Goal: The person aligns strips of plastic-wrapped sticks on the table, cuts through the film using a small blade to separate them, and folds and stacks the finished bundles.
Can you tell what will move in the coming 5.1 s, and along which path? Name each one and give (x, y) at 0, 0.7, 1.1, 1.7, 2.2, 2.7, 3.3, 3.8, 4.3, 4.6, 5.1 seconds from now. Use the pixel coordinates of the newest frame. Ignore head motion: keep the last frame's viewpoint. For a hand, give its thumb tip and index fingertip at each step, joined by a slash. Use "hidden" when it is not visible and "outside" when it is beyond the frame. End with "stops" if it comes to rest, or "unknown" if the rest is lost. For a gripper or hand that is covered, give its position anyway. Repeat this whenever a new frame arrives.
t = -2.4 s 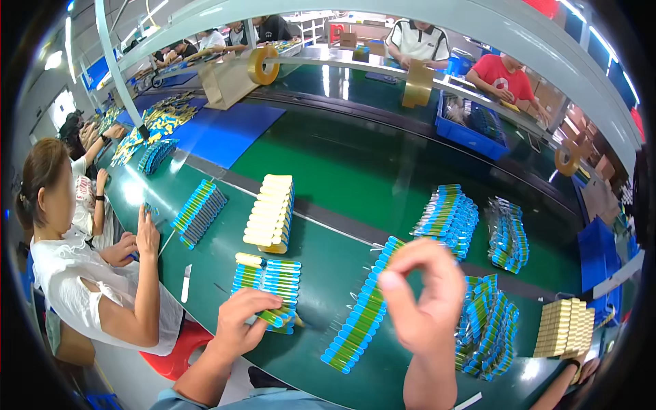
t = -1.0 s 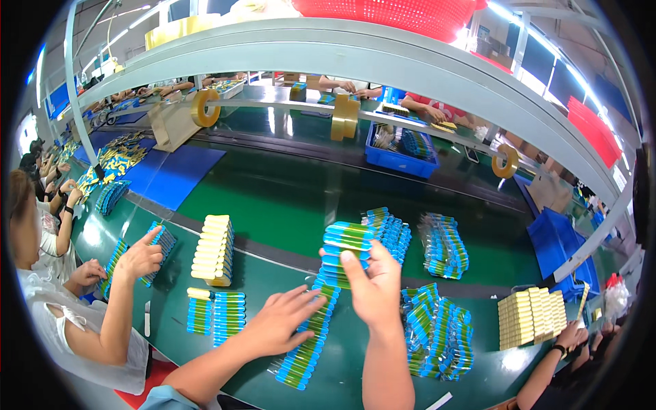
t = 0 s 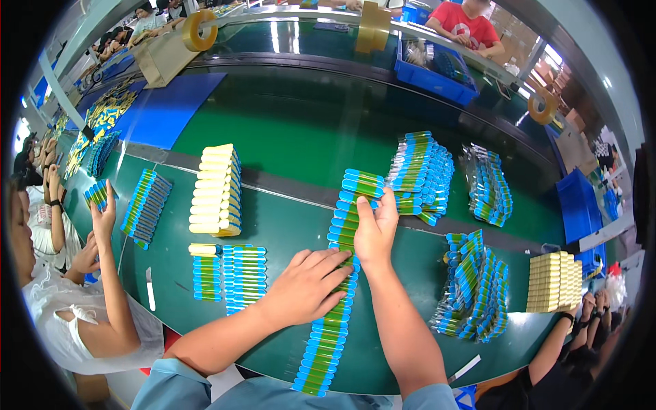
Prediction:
small white-handled blade: (464, 368) (464, 368) (464, 368) (464, 368) (464, 368) (490, 371) (418, 366) (408, 338) (399, 322) (398, 321) (389, 329)
short strip of wrapped blue-green sticks: (355, 210) (349, 204) (344, 209) (373, 206) stops
long strip of wrapped blue-green sticks: (333, 320) (333, 320) (333, 320) (333, 320) (333, 320) (352, 317) (342, 325) (355, 322) (373, 300) (372, 292) (374, 295)
left hand: (343, 296)/(352, 270) (342, 294)/(350, 268) (344, 298)/(351, 272) (335, 307)/(352, 282) (314, 329)/(319, 322) (322, 345)/(312, 312) (321, 331)/(313, 282) (323, 339)/(323, 283) (334, 327)/(349, 292) (332, 331)/(350, 295) (344, 343)/(355, 308)
right hand: (362, 197)/(364, 190) (355, 197)/(359, 189) (357, 157)/(351, 140) (512, 349)/(523, 341) (475, 373)/(471, 360) (487, 372)/(489, 373) (413, 360)/(421, 354) (406, 338)/(413, 336) (395, 340)/(405, 328) (394, 344)/(402, 331) (388, 351)/(395, 340)

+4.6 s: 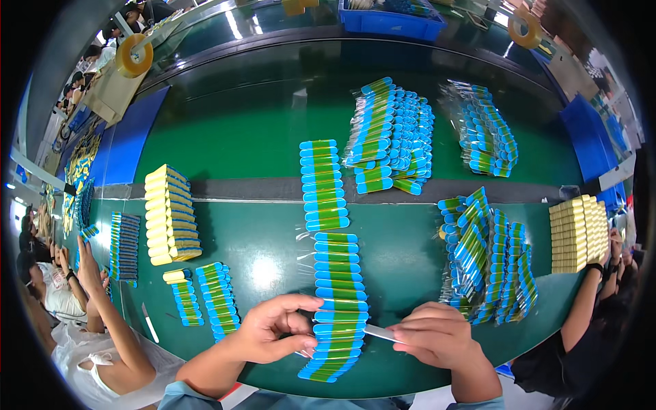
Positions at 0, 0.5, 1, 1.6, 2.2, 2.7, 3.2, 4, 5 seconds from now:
small white-handled blade: (379, 332) (366, 345) (372, 356) (422, 365) (382, 341) (367, 368) (364, 380) (399, 350) (554, 269)
long strip of wrapped blue-green sticks: (339, 302) (347, 302) (359, 302) (352, 303) (347, 300) (351, 308) (350, 290) (313, 272) (313, 272)
small section of wrapped blue-green sticks: hidden hidden hidden hidden hidden hidden (337, 376) (338, 337) (532, 278)
left hand: (312, 343)/(322, 302) (330, 354)/(334, 315) (333, 352)/(343, 319) (332, 354)/(338, 324) (329, 351)/(333, 313) (335, 360)/(341, 327) (337, 353)/(346, 313) (318, 328)/(290, 260) (293, 293)/(287, 270)
right hand: (390, 347)/(395, 335) (382, 358)/(385, 348) (391, 363)/(392, 351) (466, 331)/(439, 342) (396, 342)/(399, 334) (398, 360)/(396, 349) (399, 374)/(398, 359) (360, 354)/(387, 327) (542, 267)/(552, 265)

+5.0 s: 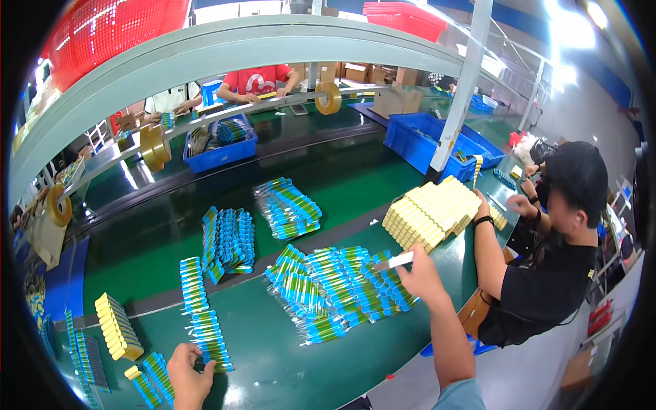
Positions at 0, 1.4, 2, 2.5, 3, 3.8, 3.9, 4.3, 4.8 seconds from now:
small white-handled blade: (396, 261) (340, 263) (336, 256) hidden hidden (379, 249) (373, 255) (304, 268) (321, 291)
stack of wrapped blue-green stick strips: (361, 285) (333, 287) (327, 285) (341, 279) (386, 275) (379, 283) (379, 277) (368, 278) (368, 278)
folded bundle of blue-green sticks: (297, 285) (292, 278) (286, 277) (295, 276) (307, 274) (301, 280) (304, 281) (296, 284) (290, 282)
left hand: (212, 367)/(199, 349) (303, 295)/(280, 267) (307, 296)/(274, 268) (312, 292)/(277, 269) (308, 295)/(283, 271) (301, 297)/(278, 270) (301, 297)/(278, 270) (292, 295)/(273, 268) (306, 298)/(274, 267)
right hand: (402, 266)/(410, 258) (335, 283)/(351, 262) (334, 283)/(344, 257) (353, 277)/(356, 253) (404, 261)/(388, 240) (383, 274)/(387, 248) (385, 276)/(392, 249) (310, 293)/(325, 261) (302, 311)/(322, 274)

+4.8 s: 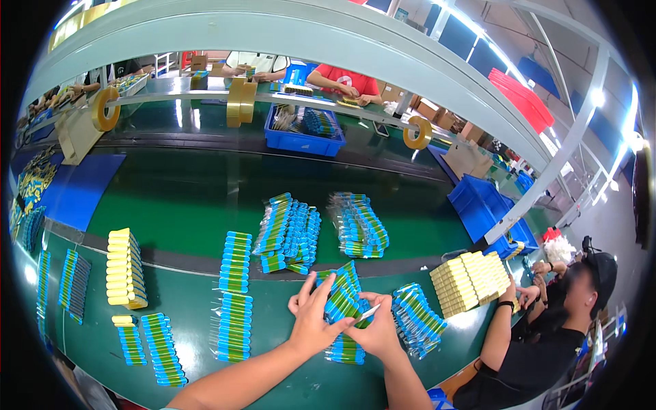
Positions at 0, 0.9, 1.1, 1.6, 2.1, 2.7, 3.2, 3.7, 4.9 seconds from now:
small white-handled blade: (365, 315) (372, 299) (373, 318) (360, 351) (367, 365) (402, 370) (369, 358) (338, 347) (402, 358)
left hand: (356, 318)/(333, 278) (330, 291)/(321, 273) (338, 294)/(326, 274) (335, 292)/(340, 282) (332, 287)/(338, 282) (342, 308)/(346, 294) (352, 313)/(355, 314) (336, 302)/(338, 306) (336, 326)/(343, 317)
right hand: (339, 326)/(371, 299) (335, 321)/(378, 294) (331, 332)/(381, 303) (337, 344)/(370, 325) (348, 332)/(369, 337) (364, 341)/(401, 338) (343, 339)/(383, 335) (338, 339)/(362, 329) (363, 355)/(399, 334)

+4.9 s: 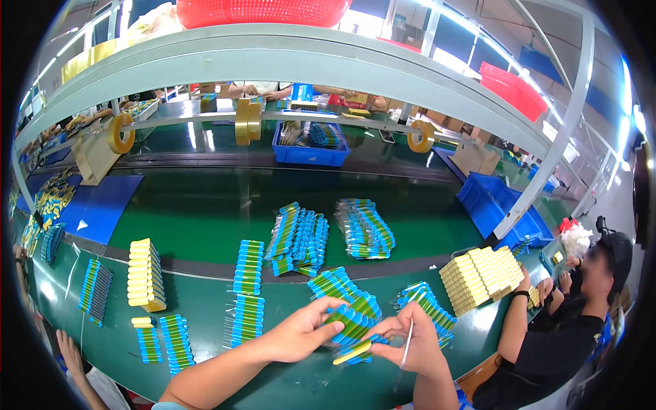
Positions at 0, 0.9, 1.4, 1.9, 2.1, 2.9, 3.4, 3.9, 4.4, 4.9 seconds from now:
small white-handled blade: (406, 352) (357, 355) (350, 351) (368, 376) (372, 378) (376, 357) (362, 337) (423, 304) (437, 321) (437, 290)
folded bundle of blue-green sticks: (346, 304) (340, 303) (338, 300) (340, 297) (342, 297) (339, 298) (344, 295) (340, 289) stops
bundle of blue-green sticks in clear film: hidden hidden hidden hidden hidden hidden (353, 328) (378, 283) (402, 278) (394, 278)
left hand: (341, 321)/(349, 313) (339, 321)/(355, 321) (332, 315)/(349, 314) (349, 324)/(354, 328) (338, 307)/(336, 311) (347, 338)/(352, 317) (330, 314)/(331, 290) (337, 323)/(333, 291) (355, 317)/(357, 311) (357, 324)/(362, 316)
right hand: (367, 348)/(402, 328) (343, 330)/(372, 330) (340, 329)/(366, 325) (339, 351)/(372, 348) (342, 354)/(375, 350) (346, 330)/(390, 321) (368, 337)/(382, 316) (390, 295)/(412, 286) (401, 297)/(425, 294) (402, 285)/(419, 284)

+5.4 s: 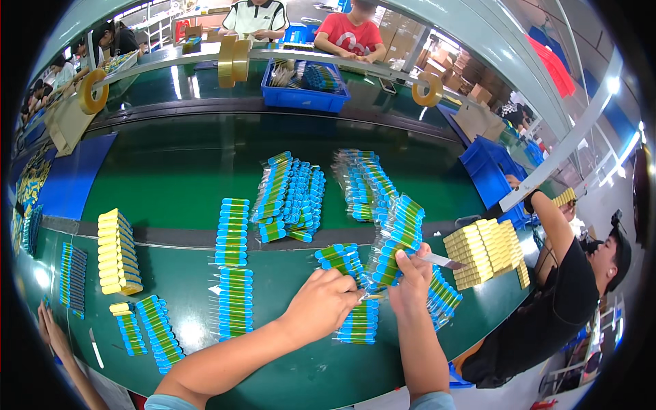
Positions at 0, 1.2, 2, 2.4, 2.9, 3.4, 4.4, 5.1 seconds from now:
small white-handled blade: (441, 260) (450, 293) (451, 291) (449, 290) (414, 298) (398, 259) (468, 290) (399, 275)
folded bundle of blue-green sticks: (340, 262) (340, 262) (341, 264) (344, 262) hidden hidden (350, 277) (332, 258)
bundle of blue-green sticks in clear film: (396, 244) (405, 250) (395, 257) (390, 257) (347, 261) (303, 247) (415, 274) hidden
left hand: (356, 304)/(361, 297) (354, 298)/(355, 276) (358, 303)/(364, 283) (362, 320)/(359, 305) (358, 326)/(361, 309) (353, 330)/(351, 323) (347, 317)/(360, 304) (317, 259)/(326, 235)
right hand: (401, 252)/(418, 247) (409, 268)/(429, 266) (410, 272)/(426, 266) (403, 274)/(425, 266) (360, 278)/(387, 263) (327, 266)/(352, 238) (425, 288)/(448, 271) (369, 276)/(395, 259)

